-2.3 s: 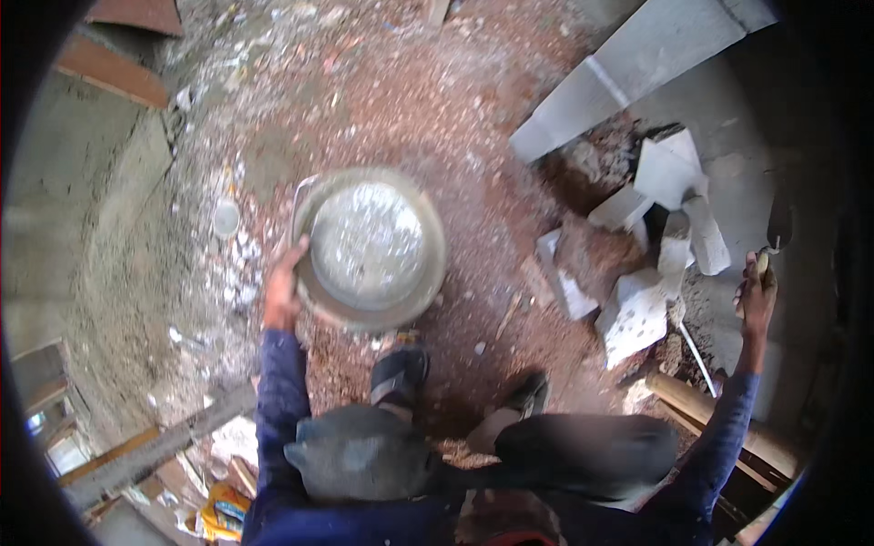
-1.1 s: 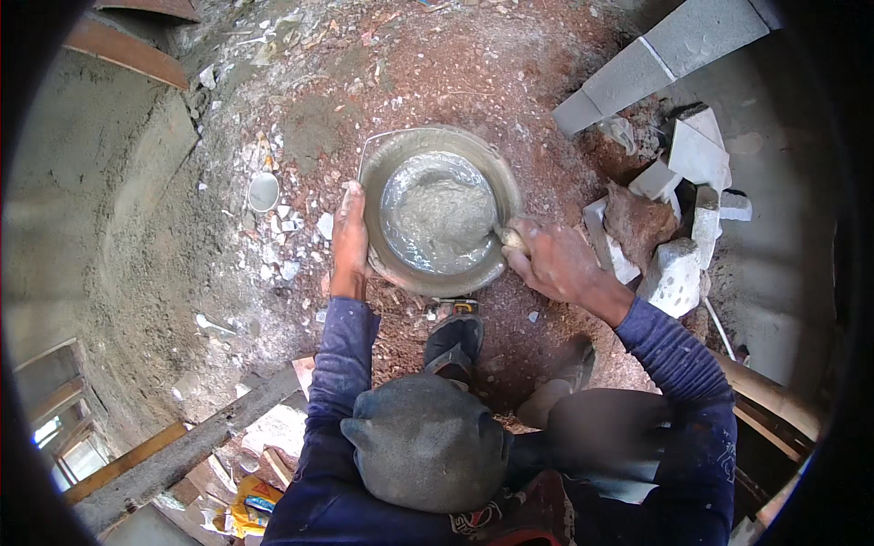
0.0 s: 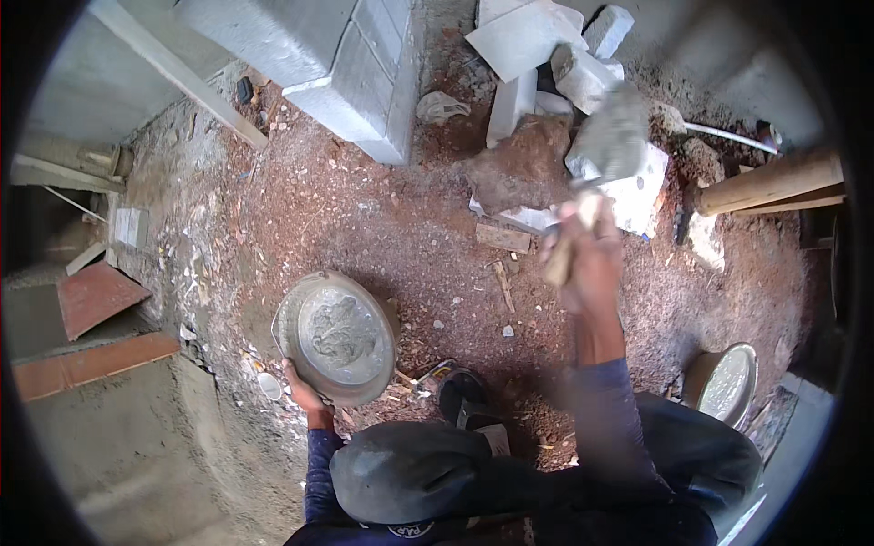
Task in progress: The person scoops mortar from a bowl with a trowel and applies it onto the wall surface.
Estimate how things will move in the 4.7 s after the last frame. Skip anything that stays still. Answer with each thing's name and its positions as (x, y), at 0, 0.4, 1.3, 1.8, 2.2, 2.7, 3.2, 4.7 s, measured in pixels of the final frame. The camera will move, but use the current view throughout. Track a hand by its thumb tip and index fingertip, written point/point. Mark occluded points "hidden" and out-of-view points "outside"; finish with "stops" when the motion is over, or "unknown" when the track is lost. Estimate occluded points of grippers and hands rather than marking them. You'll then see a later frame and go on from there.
grey mortar bucket with wire handle: (336, 339) (329, 341) (355, 332) (344, 330) (340, 339) (344, 325) stops
wooden-handled trowel: (598, 171) (417, 170) (380, 339) (476, 192) (513, 132) (378, 279) (377, 332) (374, 277)
left hand: (286, 359)/(296, 351) (283, 362)/(293, 353) (288, 355)/(306, 344) (290, 350)/(304, 342) (289, 360)/(299, 351) (284, 342)/(292, 337) (286, 348)/(300, 338) (286, 338)/(295, 330)
right hand: (555, 216)/(563, 193) (407, 216)/(429, 199) (399, 362)/(404, 328) (498, 267)/(477, 235) (465, 141)/(480, 146) (415, 311)/(407, 293) (402, 343)/(400, 320) (414, 313)/(413, 295)

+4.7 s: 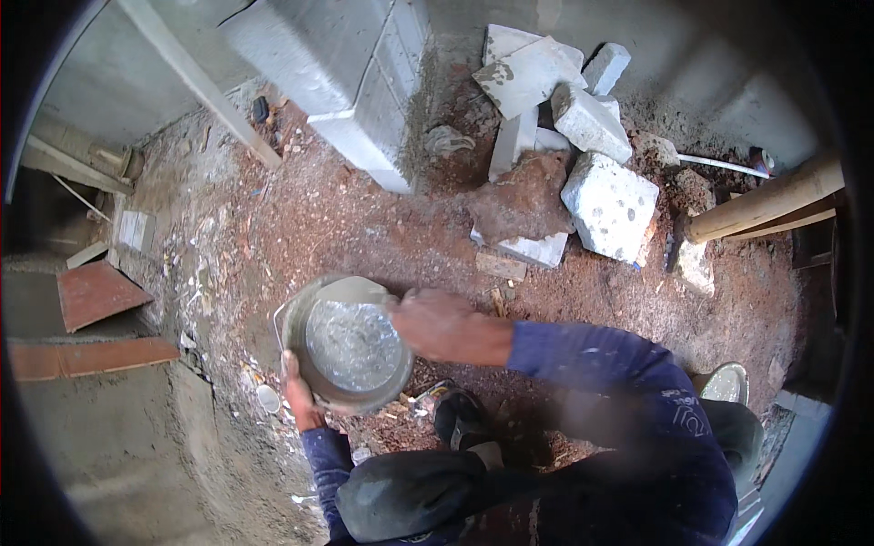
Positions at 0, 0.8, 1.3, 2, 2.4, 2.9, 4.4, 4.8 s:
wooden-handled trowel: (376, 298) (449, 243) (357, 286) (381, 355) (365, 357) (585, 142) (476, 173) (532, 92)
left hand: (287, 352)/(296, 346) (286, 369)/(297, 361) (285, 371)/(297, 361) (297, 362)/(306, 355) (297, 363)/(307, 355) (294, 362)/(305, 354) (294, 370)/(306, 361) (306, 360)/(316, 353)
right hand: (413, 334)/(412, 316) (464, 307)/(450, 286) (369, 329)/(372, 307) (410, 372)/(406, 350) (399, 371)/(395, 358) (513, 164)/(542, 147) (473, 279)/(463, 218) (457, 120)/(478, 114)

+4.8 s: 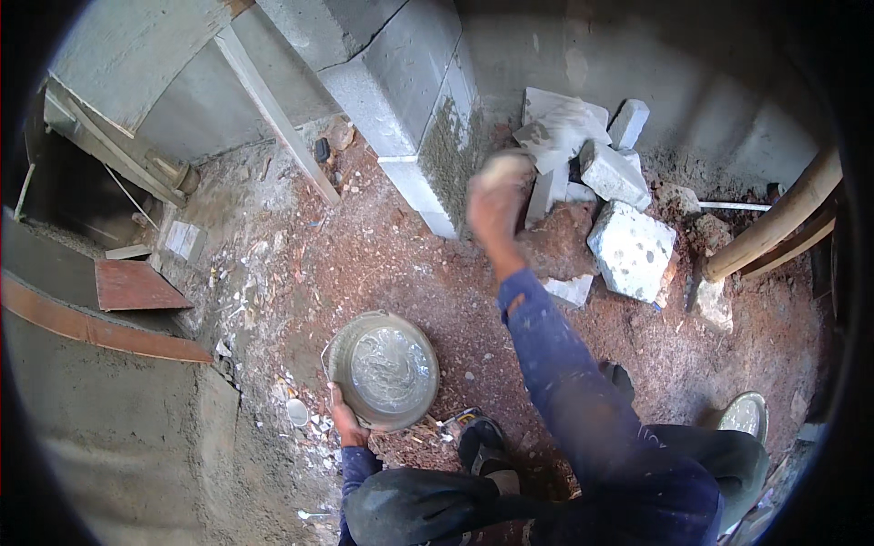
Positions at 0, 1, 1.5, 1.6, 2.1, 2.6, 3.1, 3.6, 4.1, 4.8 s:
wooden-handled trowel: (535, 150) (402, 373) (572, 150) (600, 135) (396, 339) (408, 378) (434, 240) (374, 165) (404, 352) (400, 251)
left hand: (332, 383)/(341, 381) (330, 387)/(341, 384) (319, 387)/(334, 381) (318, 387)/(332, 381) (316, 384)/(326, 378) (328, 392)/(340, 386) (325, 392)/(338, 385) (318, 394)/(329, 385) (333, 387)/(342, 382) (320, 390)/(335, 382)
right hand: (476, 175)/(493, 171) (426, 391)/(421, 367) (512, 203)/(535, 165) (517, 144)/(547, 133) (432, 366)/(416, 347) (434, 392)/(430, 364) (442, 309)/(433, 281) (381, 208)/(386, 187) (432, 369)/(430, 358) (427, 318)/(404, 288)

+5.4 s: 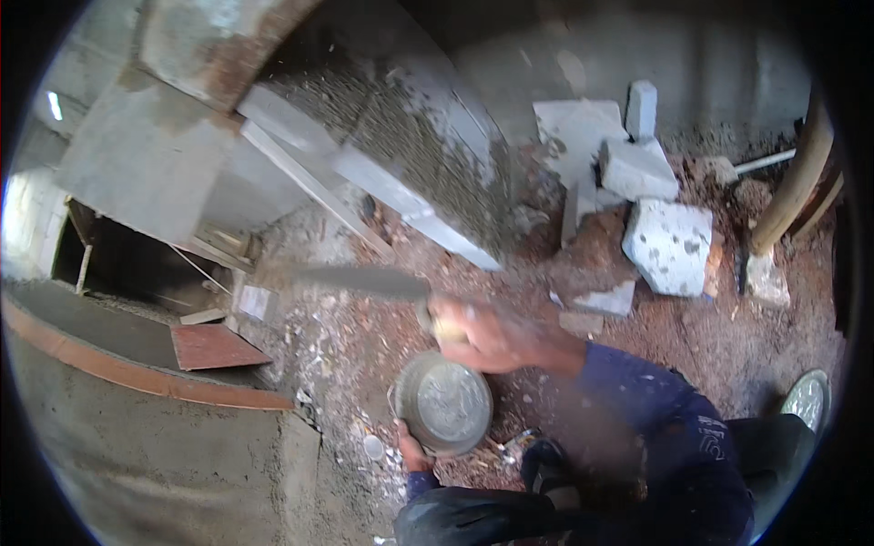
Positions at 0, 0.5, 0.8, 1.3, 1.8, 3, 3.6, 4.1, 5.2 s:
grey mortar bucket with wire handle: (442, 403) (478, 389) (439, 385) (456, 405) (452, 399) (445, 406) (463, 395) (463, 395) (485, 374)
wooden-handled trowel: (403, 291) (479, 388) (476, 391) (508, 234) (353, 105) (462, 386) (614, 33) (497, 243) (517, 368)
left hand: (398, 419)/(413, 410) (405, 423)/(416, 416) (403, 403)/(417, 398) (405, 416)/(420, 412) (391, 419)/(399, 416) (419, 412)/(429, 408) (368, 435)/(377, 435) (372, 440)/(379, 439) (457, 410)/(462, 403)
right hand: (439, 331)/(429, 299) (497, 415)/(498, 410) (498, 408)/(506, 401) (540, 308)/(513, 281) (404, 178)/(396, 146) (498, 390)/(499, 393) (598, 20)/(595, 2) (535, 312)/(516, 270) (541, 382)/(543, 373)

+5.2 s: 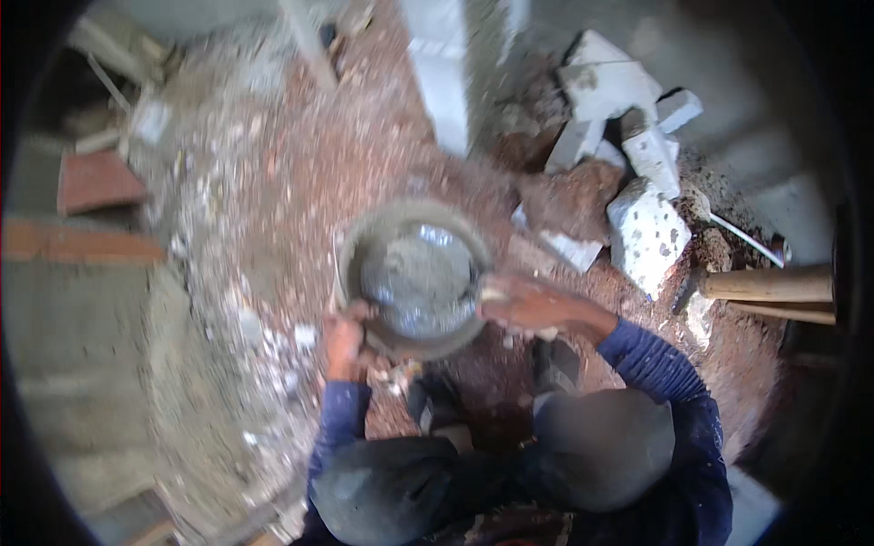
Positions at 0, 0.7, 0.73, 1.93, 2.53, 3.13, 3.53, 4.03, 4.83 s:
grey mortar bucket with wire handle: (415, 278) (419, 278) (413, 281) (423, 272) (414, 282) (432, 277) (445, 268) (426, 285) (411, 279)
wooden-handled trowel: (453, 283) outside outside (466, 260) (719, 14) (492, 250) (474, 264) (517, 218) outside
left hand: (356, 308)/(363, 301) (349, 292)/(346, 293) (351, 291)/(346, 293) (352, 270)/(337, 265) (347, 268)/(335, 277) (346, 271)/(354, 273) (369, 250)/(358, 251) (346, 265)/(357, 264) (328, 271)/(341, 272)
right hand: (483, 309)/(478, 296) outside outside (492, 292)/(487, 292) outside (516, 289)/(517, 274) (491, 298)/(486, 292) (546, 241)/(519, 236) (512, 11)/outside

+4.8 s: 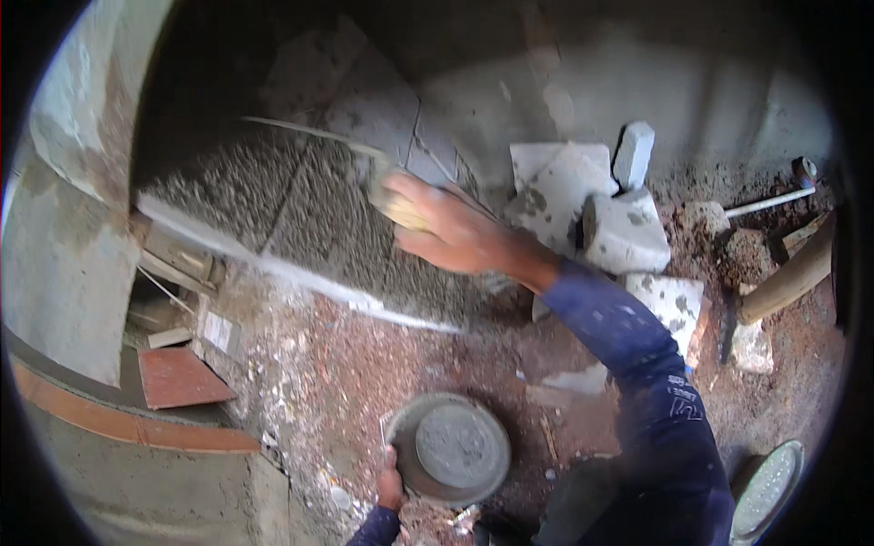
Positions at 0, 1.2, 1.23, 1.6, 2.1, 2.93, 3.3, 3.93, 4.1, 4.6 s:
grey mortar bucket with wire handle: (448, 448) (459, 440) (458, 438) (452, 438) (472, 433) (455, 439) (456, 437) (469, 431) (473, 429) (458, 442)
wooden-handled trowel: (358, 152) (589, 226) (608, 191) (358, 257) (492, 429) (604, 198) (410, 104) (482, 430) (499, 430) (563, 241)
left hand: (387, 449)/(402, 444) (397, 436)/(409, 431) (396, 437)/(408, 432) (389, 439)/(406, 435) (406, 431)/(412, 427) (390, 439)/(407, 434) (393, 437)/(410, 432) (402, 432)/(412, 424) (404, 433)/(415, 425) (393, 444)/(412, 437)
right hand: (402, 239)/(388, 194) (593, 322)/(573, 266) (590, 291)/(580, 235) (382, 309)/(381, 291) (514, 440)/(514, 430) (577, 289)/(570, 239) (391, 148)/(397, 137) (506, 443)/(507, 424) (516, 450)/(520, 426) (558, 323)/(547, 279)

